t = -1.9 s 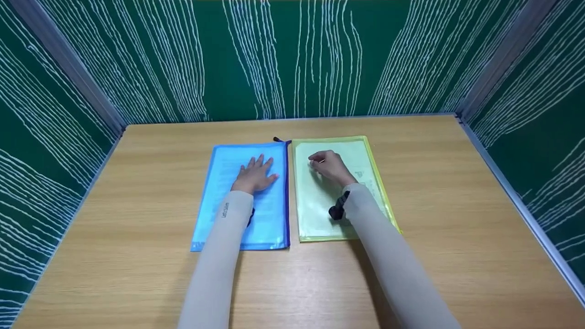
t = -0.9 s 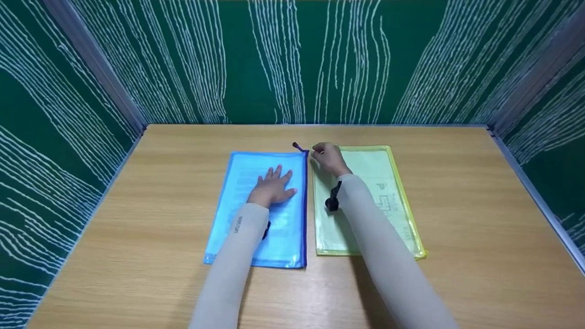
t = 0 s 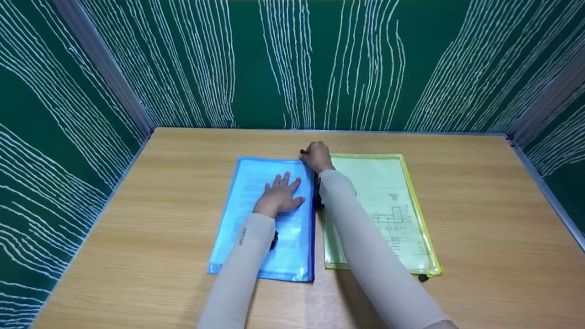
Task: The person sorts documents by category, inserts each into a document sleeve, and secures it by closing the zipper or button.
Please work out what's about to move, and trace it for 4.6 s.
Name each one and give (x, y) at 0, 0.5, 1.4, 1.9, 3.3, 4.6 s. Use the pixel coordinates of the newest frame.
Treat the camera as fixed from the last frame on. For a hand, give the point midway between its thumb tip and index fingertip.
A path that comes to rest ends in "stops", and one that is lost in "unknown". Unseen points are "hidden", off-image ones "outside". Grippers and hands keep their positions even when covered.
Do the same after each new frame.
right hand: (315, 154) (319, 152) (342, 151) (347, 165) (342, 178) (347, 181)

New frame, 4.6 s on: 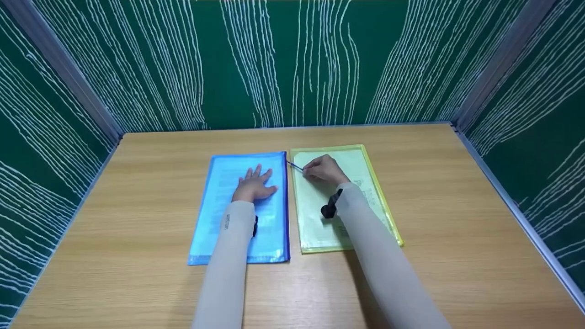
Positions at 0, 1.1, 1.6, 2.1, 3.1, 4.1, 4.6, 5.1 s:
right hand: (316, 171) (317, 179) (318, 183) (318, 185) (318, 191) (321, 201) (322, 207) (324, 212)

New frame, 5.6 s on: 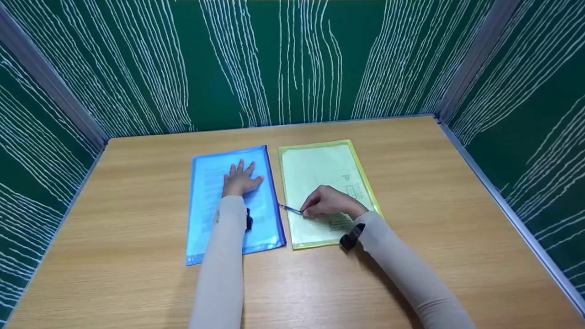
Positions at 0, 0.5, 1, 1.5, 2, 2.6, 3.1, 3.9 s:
right hand: (315, 212) (317, 219) (319, 226) (324, 232) (327, 239) (330, 248) stops

